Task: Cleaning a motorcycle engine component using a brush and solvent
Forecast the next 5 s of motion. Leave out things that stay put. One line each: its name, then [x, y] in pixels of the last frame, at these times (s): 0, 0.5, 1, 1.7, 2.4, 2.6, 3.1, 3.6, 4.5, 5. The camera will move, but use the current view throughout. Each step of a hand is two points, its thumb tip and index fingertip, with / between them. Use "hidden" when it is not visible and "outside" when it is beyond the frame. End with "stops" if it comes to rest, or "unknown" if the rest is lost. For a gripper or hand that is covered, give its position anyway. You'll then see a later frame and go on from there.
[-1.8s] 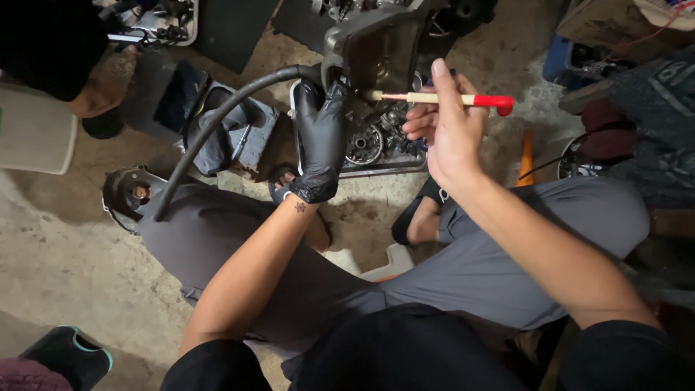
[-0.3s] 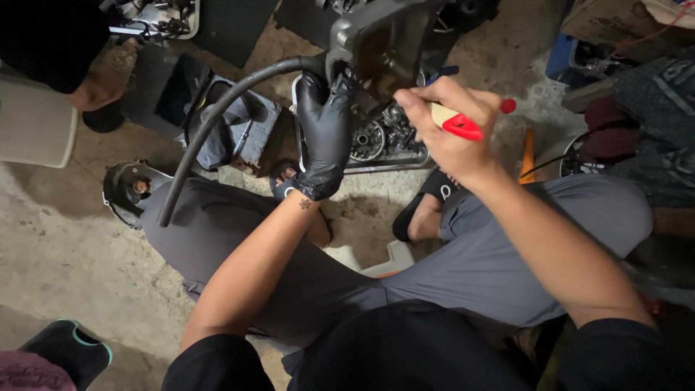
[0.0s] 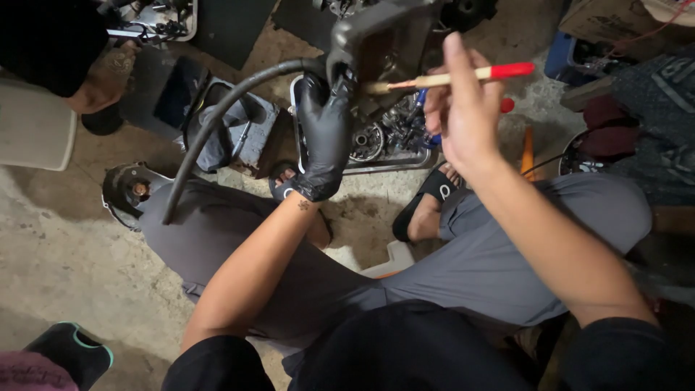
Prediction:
metal cylinder head cover with black hose: [384, 49] [375, 46] [377, 48] [336, 37] [338, 40] [348, 43] [352, 47] [361, 51] [345, 60] [369, 54]
paintbrush with red-tipped handle: [447, 79] [444, 106] [442, 80] [470, 82] [439, 118] [423, 123] [469, 109] [431, 132] [496, 169] [438, 138]
left hand: [344, 83]/[339, 63] [338, 79]/[327, 52] [340, 76]/[333, 59] [325, 89]/[321, 67] [322, 102]/[333, 80] [332, 83]/[338, 71] [332, 77]/[331, 54] [334, 79]/[336, 48] [347, 88]/[338, 86] [337, 83]/[336, 59]
right hand: [452, 44]/[435, 75] [408, 85]/[419, 91] [452, 45]/[430, 73] [453, 88]/[458, 74] [417, 124]/[431, 102] [397, 119]/[411, 99] [437, 106]/[451, 90] [412, 124]/[423, 114] [485, 161]/[485, 152] [420, 133]/[429, 119]

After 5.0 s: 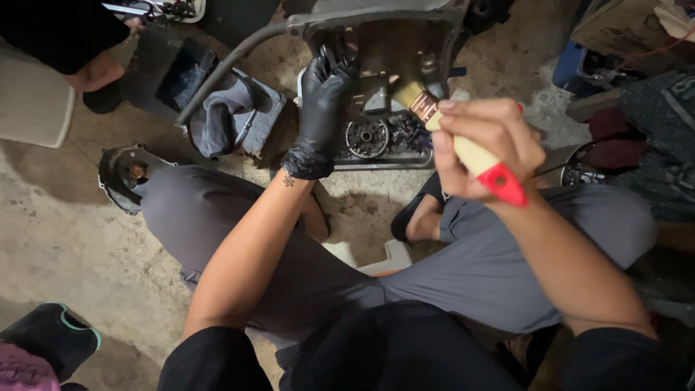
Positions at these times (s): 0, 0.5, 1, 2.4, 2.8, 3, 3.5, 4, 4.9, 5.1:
metal cylinder head cover with black hose: [386, 49] [395, 48] [390, 45] [387, 42] [368, 43] [346, 38] [366, 43] [386, 46] stops
paintbrush with red-tipped handle: [456, 139] [508, 83] [460, 115] [490, 81] [552, 104] [534, 149] [474, 159] [438, 133] [469, 107] [476, 107]
left hand: [351, 77]/[351, 52] [357, 69]/[356, 43] [347, 76]/[339, 42] [353, 74]/[344, 41] [344, 75]/[352, 69] [367, 92]/[347, 62] [344, 79]/[358, 75] [343, 74]/[340, 46] [348, 77]/[342, 40] [353, 73]/[345, 42]
right hand: [439, 133]/[448, 119] [487, 74]/[483, 80] [436, 106]/[437, 104] [472, 68]/[471, 74] [549, 87]/[554, 94] [532, 136]/[538, 135] [452, 152]/[466, 138] [419, 129]/[427, 118] [448, 95]/[450, 95] [450, 94]/[455, 96]

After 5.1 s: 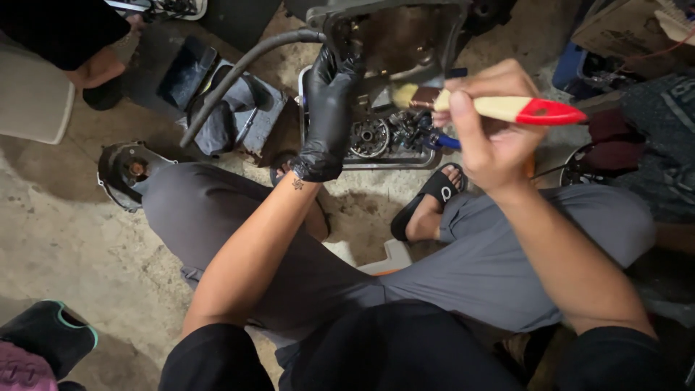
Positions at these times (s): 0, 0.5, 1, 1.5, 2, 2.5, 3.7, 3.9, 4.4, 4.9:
metal cylinder head cover with black hose: [393, 43] [401, 47] [386, 44] [380, 45] [400, 49] [420, 59] [409, 56] [419, 62] [421, 64] [423, 67]
paintbrush with red-tipped handle: [483, 106] [491, 99] [556, 100] [530, 123] [496, 105] [451, 131] [501, 100] [475, 84] [483, 100] [471, 101]
left hand: [357, 72]/[350, 41] [365, 69]/[361, 39] [356, 64]/[356, 42] [354, 65]/[356, 51] [370, 68]/[355, 47] [376, 81]/[379, 59] [370, 73]/[371, 67] [379, 78]/[375, 68] [377, 78]/[385, 80] [375, 87]/[381, 89]
right hand: [458, 93]/[462, 95] [458, 86]/[461, 91] [533, 81]/[526, 88] [506, 114]/[512, 103] [459, 96]/[464, 97] [427, 124]/[430, 120] [471, 88]/[473, 90] [456, 72]/[463, 70] [457, 91]/[456, 91] [455, 89]/[453, 91]

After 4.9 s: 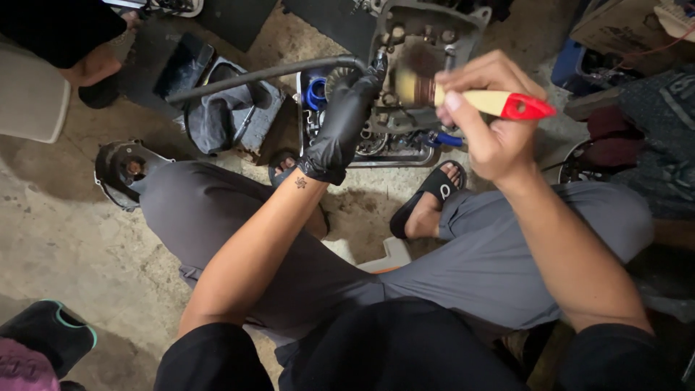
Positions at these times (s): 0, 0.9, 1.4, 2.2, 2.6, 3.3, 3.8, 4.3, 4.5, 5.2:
metal cylinder head cover with black hose: [424, 65] [436, 70] [436, 71] [447, 64] [447, 61] [448, 61] [446, 67] [451, 76] [446, 64] [428, 55]
paintbrush with red-tipped handle: [474, 99] [508, 104] [501, 111] [500, 117] [476, 109] [468, 108] [466, 105] [510, 84] [473, 107] [516, 76]
left hand: [376, 85]/[382, 87] [400, 67]/[397, 78] [402, 70]/[390, 85] [404, 93]/[402, 93] [404, 92]/[401, 88] [409, 100]/[406, 86] [411, 103]/[411, 93] [410, 106]/[408, 99] [406, 100]/[405, 89] [387, 83]/[388, 85]
right hand: [457, 87]/[454, 90] [487, 89]/[484, 93] [482, 96]/[478, 101] [473, 101]/[469, 104] [460, 101]/[463, 98] [446, 96]/[448, 102] [445, 93]/[444, 101] [481, 74]/[480, 77] [455, 92]/[455, 100] [496, 62]/[499, 64]

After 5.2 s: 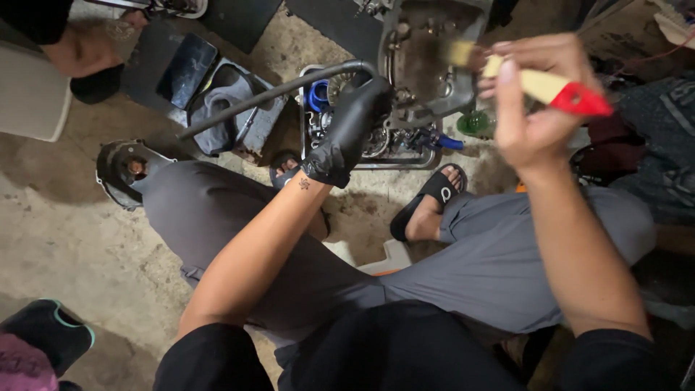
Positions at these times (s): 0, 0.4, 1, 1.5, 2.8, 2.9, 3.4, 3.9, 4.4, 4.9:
metal cylinder head cover with black hose: [432, 56] [427, 61] [414, 52] [417, 55] [433, 97] [431, 100] [413, 90] [399, 101] [397, 105] [398, 111]
paintbrush with red-tipped handle: [521, 78] [498, 90] [487, 102] [502, 73] [497, 109] [490, 110] [464, 119] [447, 139] [489, 93] [464, 81]
left hand: [391, 84]/[392, 86] [382, 86]/[377, 88] [373, 83]/[360, 86] [385, 79]/[377, 77] [382, 95]/[398, 77] [379, 95]/[398, 79] [370, 79]/[387, 75] [369, 85]/[368, 74] [365, 86]/[368, 77] [378, 87]/[381, 76]
right hand: [502, 64]/[505, 67] [471, 87]/[470, 87] [470, 90]/[470, 87] [481, 64]/[482, 60] [469, 62]/[457, 87] [460, 73]/[451, 96] [443, 86]/[446, 91] [414, 115]/[439, 97] [495, 60]/[469, 82] [465, 72]/[457, 75]

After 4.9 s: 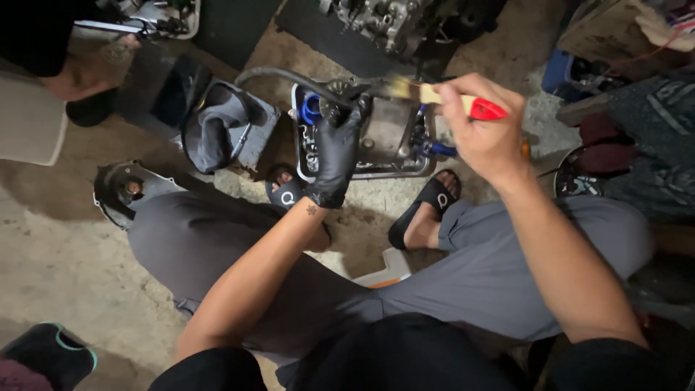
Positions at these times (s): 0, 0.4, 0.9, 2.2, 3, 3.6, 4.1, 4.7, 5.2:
paintbrush with red-tipped handle: [445, 98] [448, 123] [448, 107] [489, 133] [507, 98] [502, 121] [519, 123] [526, 102] [502, 93]
left hand: [365, 103]/[367, 92] [345, 86]/[346, 78] [347, 83]/[348, 76] [371, 111]/[368, 101] [364, 129]/[362, 135] [361, 135]/[358, 148] [369, 135]/[365, 146] [329, 105]/[342, 115] [331, 100]/[347, 103]
right hand: [445, 89]/[439, 91] [442, 110]/[439, 117] [437, 113]/[440, 102] [471, 115]/[471, 129] [518, 72]/[506, 90] [498, 116]/[483, 115] [509, 91]/[510, 132] [544, 96]/[519, 88] [494, 98]/[478, 87]

